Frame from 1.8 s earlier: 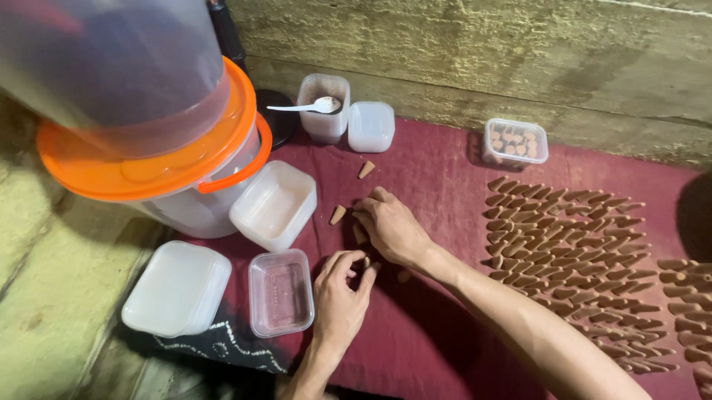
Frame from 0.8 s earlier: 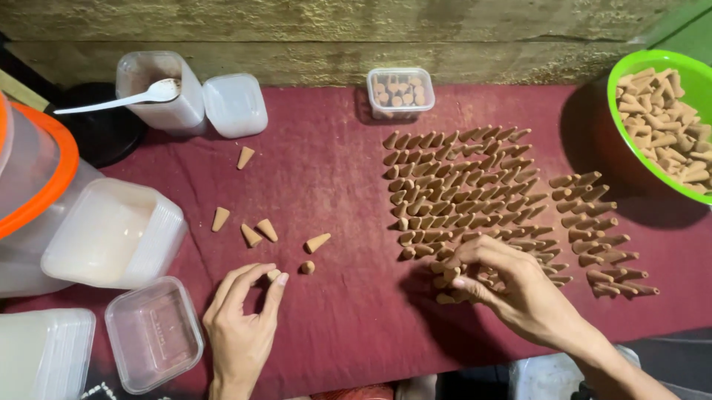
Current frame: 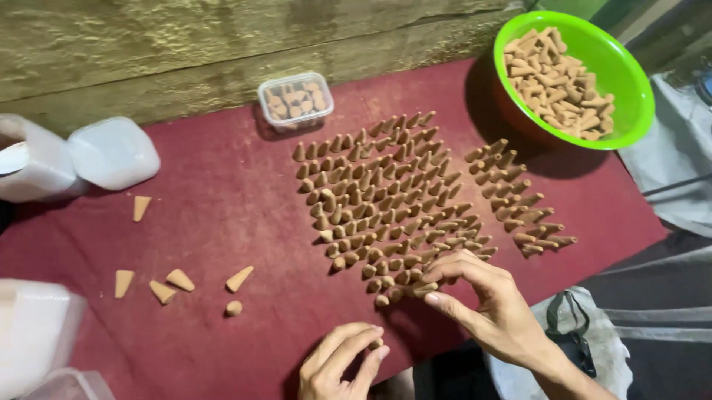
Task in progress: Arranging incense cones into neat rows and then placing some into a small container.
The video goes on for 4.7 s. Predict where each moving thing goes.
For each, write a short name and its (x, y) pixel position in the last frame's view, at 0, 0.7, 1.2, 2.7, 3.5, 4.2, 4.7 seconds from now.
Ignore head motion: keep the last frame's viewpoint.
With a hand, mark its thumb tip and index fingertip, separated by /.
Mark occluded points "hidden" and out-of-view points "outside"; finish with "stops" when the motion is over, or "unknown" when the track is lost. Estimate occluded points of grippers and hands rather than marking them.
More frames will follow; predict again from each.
brown incense cone: (378, 342) (498, 328) (512, 299) hidden hidden hidden hidden
brown incense cone: (424, 289) (574, 270) (560, 244) hidden hidden hidden hidden
left hand: (383, 340)/(381, 333) (503, 334)/(501, 321) (513, 306)/(516, 290) (453, 168)/(451, 160) (453, 165)/(453, 159) (359, 195)/(355, 171) (218, 319)/(201, 301)
right hand: (429, 298)/(426, 284) (572, 273)/(578, 262) (559, 250)/(559, 239) (469, 183)/(474, 176) (470, 181)/(472, 173) (446, 192)/(448, 168) (268, 279)/(267, 271)

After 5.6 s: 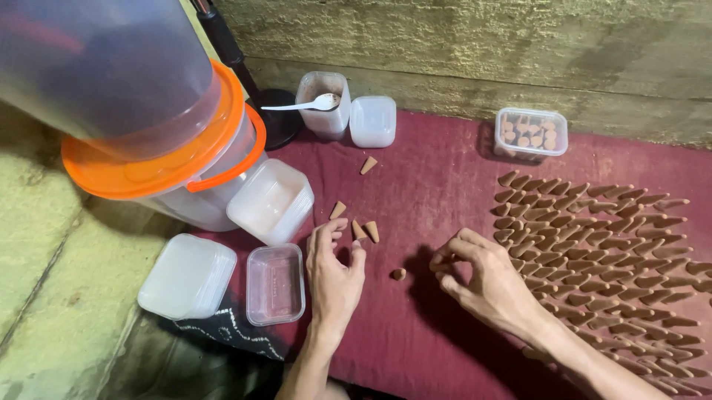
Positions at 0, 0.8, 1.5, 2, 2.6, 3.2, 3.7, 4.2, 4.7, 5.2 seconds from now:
brown incense cone: (443, 268) (634, 307) hidden hidden hidden hidden hidden hidden hidden hidden
brown incense cone: (398, 273) (536, 287) hidden hidden hidden hidden hidden hidden hidden hidden
left hand: (354, 246)/(347, 224) (547, 295)/(559, 287) (685, 301)/(694, 297) (678, 290)/(680, 292) (667, 293)/(669, 282) (657, 292)/(671, 282) outside (468, 246)/(473, 232) (349, 253)/(326, 209) (345, 222)/(341, 207)
right hand: (443, 277)/(438, 269) (631, 313)/(633, 299) outside (698, 332)/outside (691, 332)/(700, 315) (691, 318)/(711, 306) outside (522, 282)/(533, 255) (385, 248)/(382, 222) (375, 243)/(373, 229)

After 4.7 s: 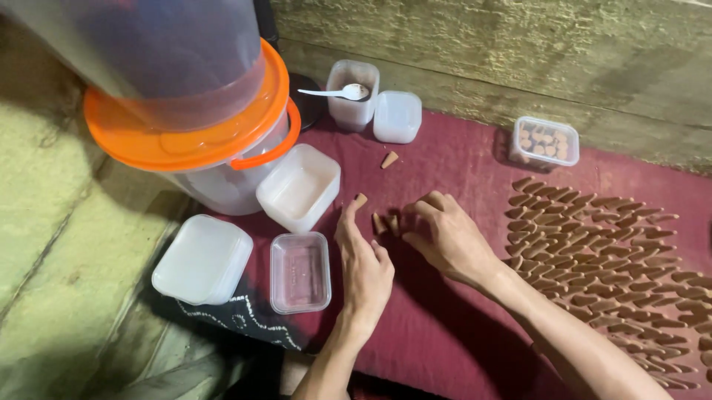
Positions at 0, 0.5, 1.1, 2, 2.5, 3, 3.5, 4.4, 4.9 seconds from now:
brown incense cone: (394, 223) (392, 219) (455, 254) (695, 354) outside outside hidden hidden hidden
brown incense cone: (359, 201) (365, 201) (437, 248) (703, 336) outside hidden hidden hidden hidden
left hand: (375, 243)/(357, 198) (366, 213)/(362, 198) (440, 253)/(441, 239) (710, 349)/(711, 334) outside (702, 343)/(711, 336) (667, 332)/(682, 328) (683, 338)/outside (638, 316)/(643, 307)
right hand: (409, 241)/(407, 215) (396, 236)/(394, 222) (446, 262)/(447, 249) (681, 357)/(694, 345) outside outside (704, 359)/outside (707, 359)/outside (663, 337)/(675, 325)

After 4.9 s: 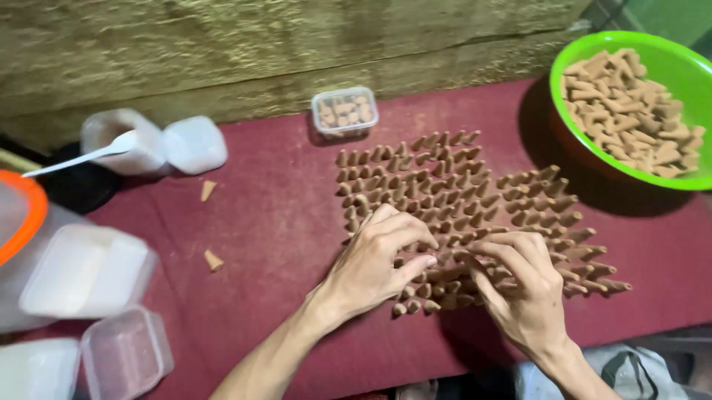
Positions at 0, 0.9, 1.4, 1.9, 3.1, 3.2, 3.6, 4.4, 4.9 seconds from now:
brown incense cone: (214, 261) (216, 258) (214, 264) (290, 284) hidden hidden hidden hidden hidden
brown incense cone: (207, 190) (213, 190) (216, 192) (328, 270) (563, 275) (563, 275) (559, 274) (564, 278) hidden
left hand: (435, 258)/(436, 248) (225, 253)/(205, 250) (225, 263)/(221, 258) (298, 288)/(292, 278) (532, 248)/(544, 263) (527, 247)/(539, 262) (531, 251)/(539, 265) (555, 272)/(561, 252) (523, 373)/(509, 367)
right hand: (472, 264)/(474, 249) (219, 187)/(204, 183) (212, 196)/(215, 189) (322, 282)/(322, 271) (559, 284)/(566, 277) (559, 283)/(566, 276) (557, 282)/(563, 275) (562, 287)/(578, 283) (530, 318)/(548, 314)

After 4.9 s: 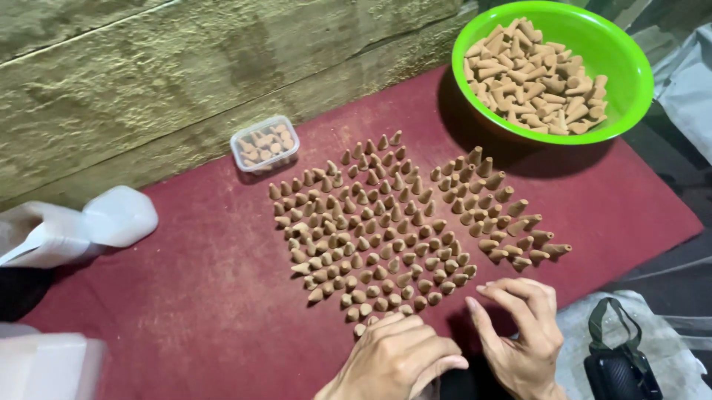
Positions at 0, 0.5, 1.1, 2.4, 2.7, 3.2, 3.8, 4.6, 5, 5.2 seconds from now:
small clear plastic container: outside outside outside (258, 360) (249, 372) stops
brown incense cone: hidden hidden hidden hidden hidden hidden (325, 258) (222, 371) outside outside
brown incense cone: hidden hidden hidden hidden hidden hidden (317, 290) (269, 338) (221, 375) (212, 379)
left hand: (463, 358)/(451, 355) (302, 399)/(297, 394) outside outside/(182, 371) outside/(142, 369) (300, 283)/(302, 262) (313, 281)/(314, 261) (188, 390)/(174, 389) outside outside
right hand: (471, 298)/(484, 290) (408, 358)/(412, 342) outside outside/(272, 358) (275, 385)/(282, 370) (316, 307)/(317, 293) (306, 303)/(306, 290) (252, 362)/(253, 343) (206, 397)/(211, 385) outside/(192, 393)

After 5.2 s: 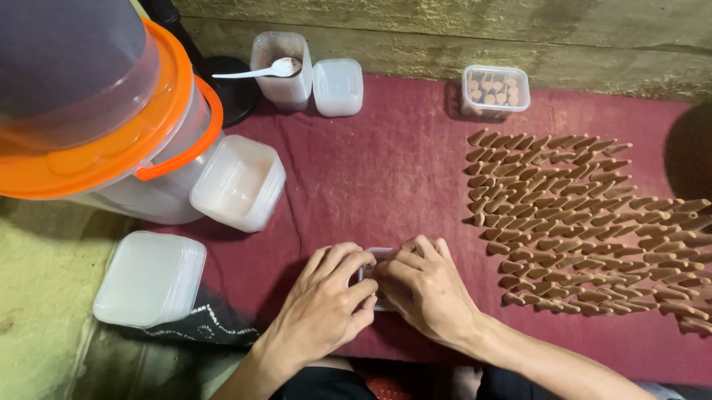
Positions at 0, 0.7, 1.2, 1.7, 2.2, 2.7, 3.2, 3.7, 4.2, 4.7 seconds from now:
small clear plastic container: (376, 280) (376, 280) (376, 280) (376, 280) (376, 280) (376, 280) (376, 280) (394, 279) stops
brown incense cone: hidden hidden hidden hidden (477, 216) (472, 246) (389, 267) hidden hidden hidden
brown incense cone: hidden hidden hidden hidden (499, 243) (485, 243) (441, 251) (401, 258) (365, 264) (365, 263)
left hand: (373, 292)/(369, 291) (366, 288)/(374, 279) (348, 303)/(347, 263) (442, 248)/(443, 229) (476, 223)/(480, 210) (474, 250)/(478, 240) (387, 271)/(389, 264) (368, 314)/(361, 246) (367, 304)/(360, 244) (368, 305)/(361, 245)
right hand: (376, 283)/(373, 273) (375, 280)/(370, 270) (391, 287)/(398, 287) (491, 251)/(501, 247) (503, 244)/(515, 233) (477, 255)/(483, 237) (390, 280)/(387, 262) (367, 272)/(359, 256) (374, 272)/(365, 256) (375, 268)/(375, 272)

